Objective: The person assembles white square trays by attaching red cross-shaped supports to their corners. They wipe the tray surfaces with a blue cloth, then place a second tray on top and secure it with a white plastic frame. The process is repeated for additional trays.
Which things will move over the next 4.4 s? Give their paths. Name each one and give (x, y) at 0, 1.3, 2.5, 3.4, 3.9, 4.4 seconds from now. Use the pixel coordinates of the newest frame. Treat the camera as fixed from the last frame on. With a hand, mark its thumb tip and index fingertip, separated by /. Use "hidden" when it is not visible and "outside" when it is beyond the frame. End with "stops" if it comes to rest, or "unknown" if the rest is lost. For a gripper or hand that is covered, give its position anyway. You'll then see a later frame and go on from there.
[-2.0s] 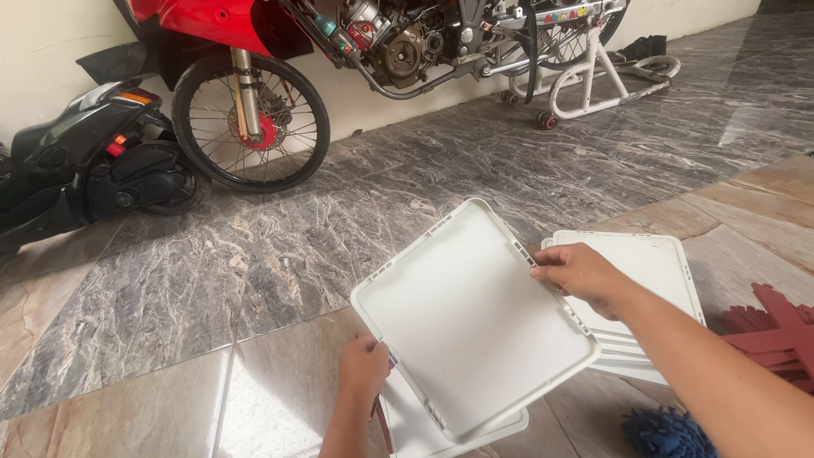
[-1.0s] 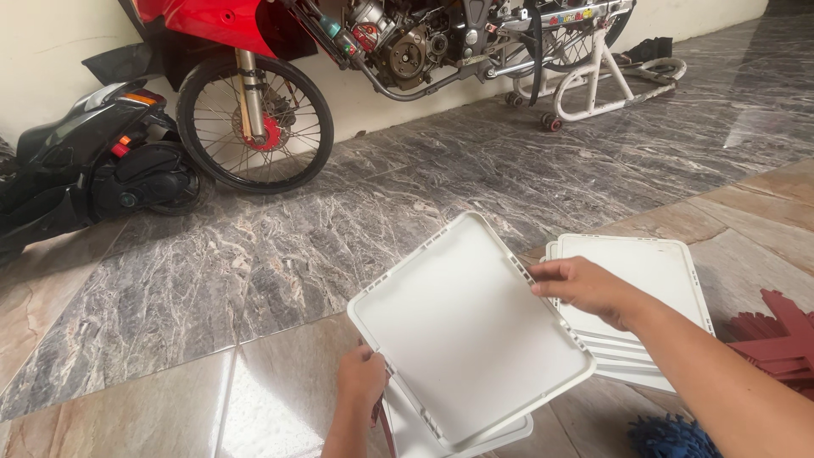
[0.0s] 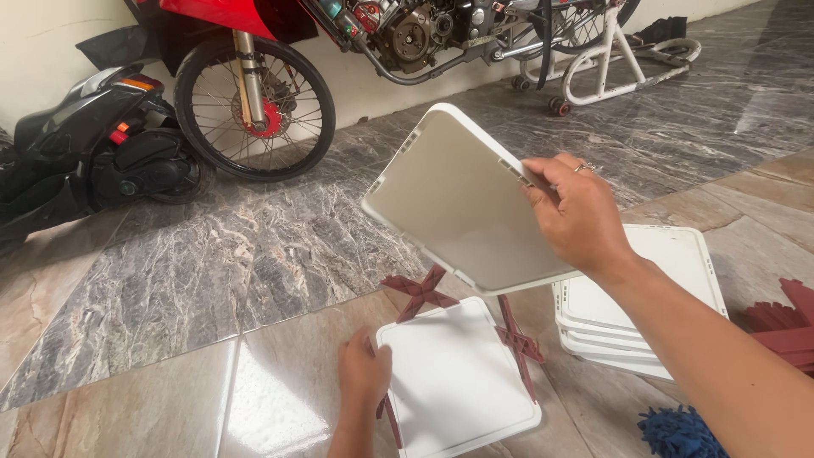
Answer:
white square tray: (464, 204) (473, 228) (461, 226) (445, 234) (427, 237) (430, 245)
left hand: (384, 347)/(366, 327) (394, 342)/(389, 330) (394, 343)/(391, 329) (341, 203)/(345, 223) (339, 227)/(341, 238) (327, 240)/(334, 253)
right hand: (527, 188)/(524, 166) (505, 224)/(488, 204) (484, 226)/(462, 204) (451, 231)/(438, 219) (466, 220)/(469, 204) (527, 181)/(504, 215)

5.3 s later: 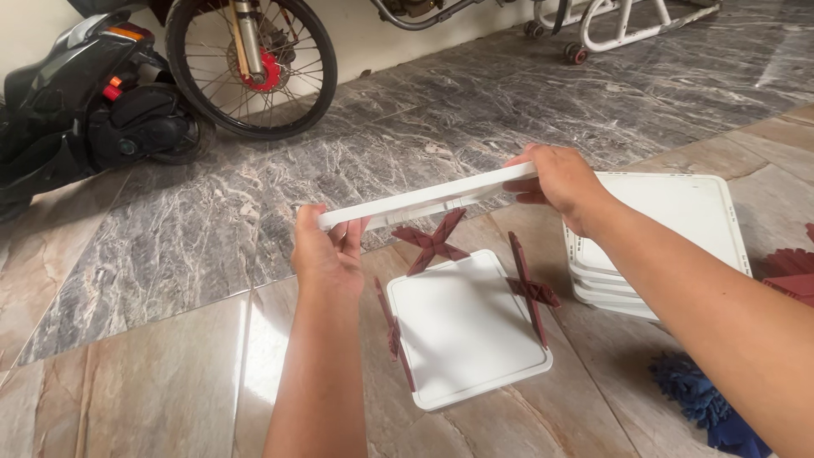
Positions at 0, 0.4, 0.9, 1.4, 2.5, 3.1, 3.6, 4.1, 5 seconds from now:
white square tray: (426, 200) (426, 204) (427, 207) (433, 229) (449, 275) (439, 282) (382, 292) (366, 300) (398, 315)
white tray with red cross supports: (467, 328) (467, 328) (467, 328) (467, 328) (467, 328) (520, 341) (469, 328) (464, 341) (489, 375)
left hand: (318, 202)/(328, 213) (317, 207)/(329, 216) (320, 221)/(334, 227) (330, 254)/(342, 256) (376, 323)/(374, 329) (523, 336)/(503, 271) (486, 327)/(461, 264) (446, 310)/(444, 261) (512, 316)/(472, 264)
right hand: (534, 147)/(506, 168) (532, 148)/(503, 172) (528, 153)/(504, 181) (517, 185)/(507, 192) (545, 264)/(535, 256) (555, 310)/(537, 289) (455, 403)/(443, 384) (458, 403)/(448, 386) (487, 340)/(496, 303)

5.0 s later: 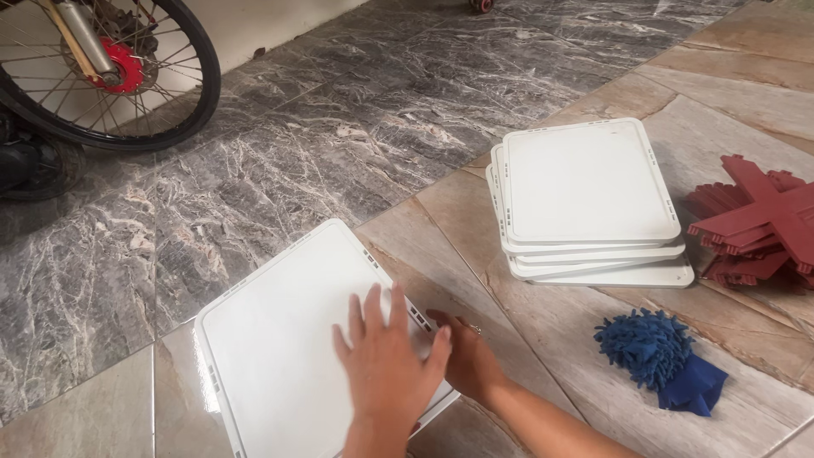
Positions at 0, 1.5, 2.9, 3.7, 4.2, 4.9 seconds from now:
white square tray: (318, 356) (292, 350) (352, 315) stops
white tray with red cross supports: (426, 410) (413, 393) (400, 414) (388, 419) (380, 424) (373, 429)
left hand: (443, 333)/(390, 281) (393, 342)/(368, 282) (366, 423)/(367, 323) (345, 405)/(375, 326) (364, 415)/(374, 332) (354, 422)/(374, 332)
right hand: (428, 355)/(432, 310) (399, 333)/(384, 287) (447, 283)/(430, 245) (388, 423)/(379, 410) (387, 399)/(381, 399) (389, 405)/(384, 398)

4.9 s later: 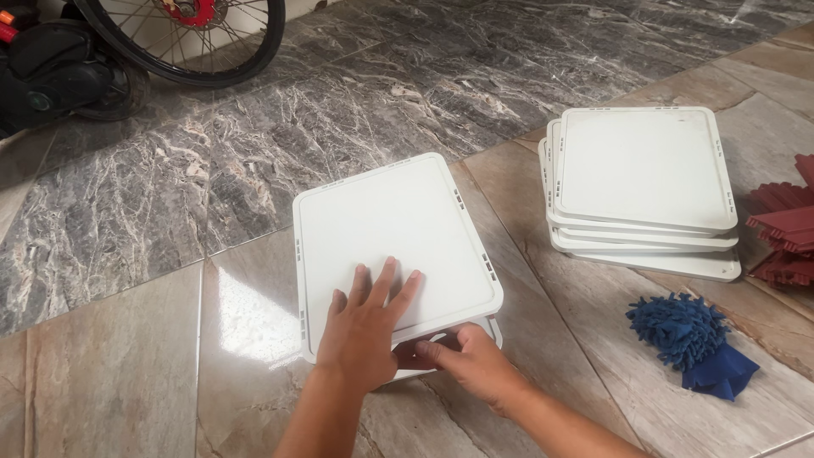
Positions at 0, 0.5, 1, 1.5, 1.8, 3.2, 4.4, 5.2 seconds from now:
white square tray: (394, 254) (399, 253) (399, 256) (399, 225) (407, 211) (390, 159) (364, 190) (370, 179)
white tray with red cross supports: (420, 354) (413, 353) (416, 352) (423, 317) (436, 295) (459, 268) (491, 268) (497, 271)
left hand: (387, 356)/(416, 276) (291, 335)/(291, 341) (366, 386)/(364, 377) (382, 372)/(373, 367) (416, 363)/(407, 355) (327, 213)/(341, 193) (305, 211)/(306, 206) (320, 200)/(325, 190)
right hand: (423, 345)/(416, 340) (441, 353)/(438, 340) (480, 344)/(479, 325) (462, 354)/(467, 314) (431, 333)/(460, 276) (426, 245)/(454, 185) (411, 240)/(427, 180) (445, 233)/(461, 165)

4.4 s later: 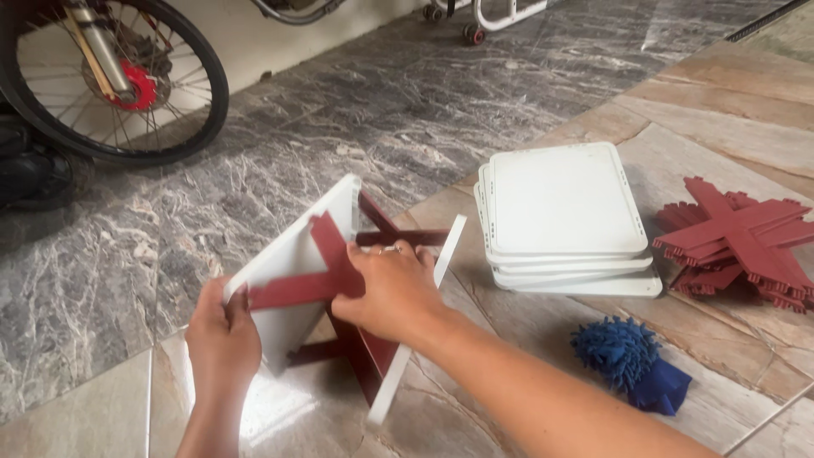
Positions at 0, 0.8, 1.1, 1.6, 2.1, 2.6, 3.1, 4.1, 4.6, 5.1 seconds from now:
white square tray: (295, 261) (299, 251) (327, 235) (310, 255) (366, 262) (378, 267) (378, 275) (364, 255) (349, 182) (352, 189)
white tray with red cross supports: (413, 324) (415, 328) (417, 342) (418, 350) (413, 366) (405, 360) (412, 369) (399, 350) (394, 343) (394, 343)
left hand: (238, 289)/(241, 283) (251, 277)/(257, 265) (272, 259)/(275, 249) (257, 272)/(264, 261) (290, 328)/(309, 291) (303, 361)/(331, 297) (354, 349)/(354, 279) (421, 294)/(439, 249) (302, 215)/(297, 193) (255, 229)/(250, 218)
right hand: (339, 306)/(352, 245) (368, 297)/(379, 230) (401, 321)/(414, 257) (379, 340)/(395, 272) (375, 423)/(407, 354) (407, 388)/(400, 381) (465, 316)/(479, 260) (478, 292)/(467, 272) (476, 228)/(475, 193) (492, 209)/(507, 161)

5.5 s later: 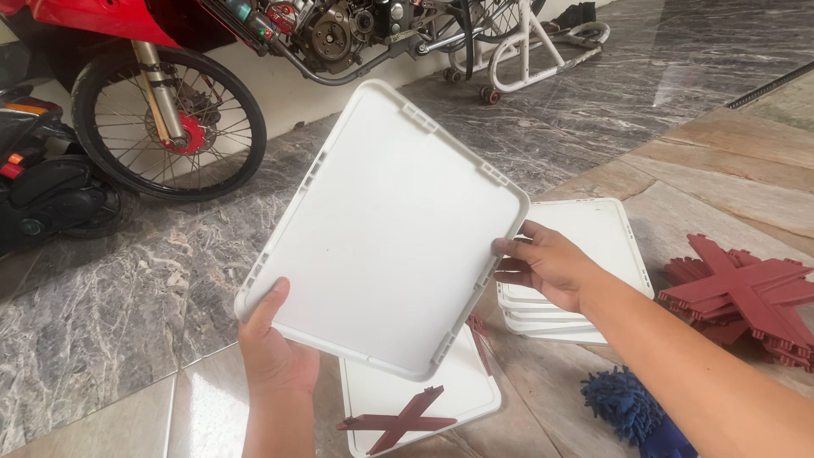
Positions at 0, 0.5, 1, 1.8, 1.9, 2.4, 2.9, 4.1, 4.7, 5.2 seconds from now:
white square tray: (384, 232) (436, 223) (442, 190) (402, 222) (399, 222) (382, 237) (375, 230) (377, 260) (375, 255) (368, 249)
white tray with red cross supports: (420, 388) (416, 382) (413, 372) stops
left hand: (282, 282)/(276, 260) (335, 324)/(320, 311) (369, 355)/(368, 344) (298, 302)/(311, 291) (281, 302)/(298, 288) (260, 281)/(287, 273) (275, 304)/(272, 295) (307, 316)/(298, 299) (273, 293)/(291, 289) (258, 281)/(277, 279)
right hand: (498, 242)/(491, 232) (515, 217)/(517, 209) (513, 188)/(523, 185) (489, 183)/(488, 175) (486, 185)/(484, 176) (462, 197)/(465, 187) (464, 189)/(465, 180) (497, 193)/(463, 208) (483, 179)/(456, 202) (488, 172)/(461, 202)

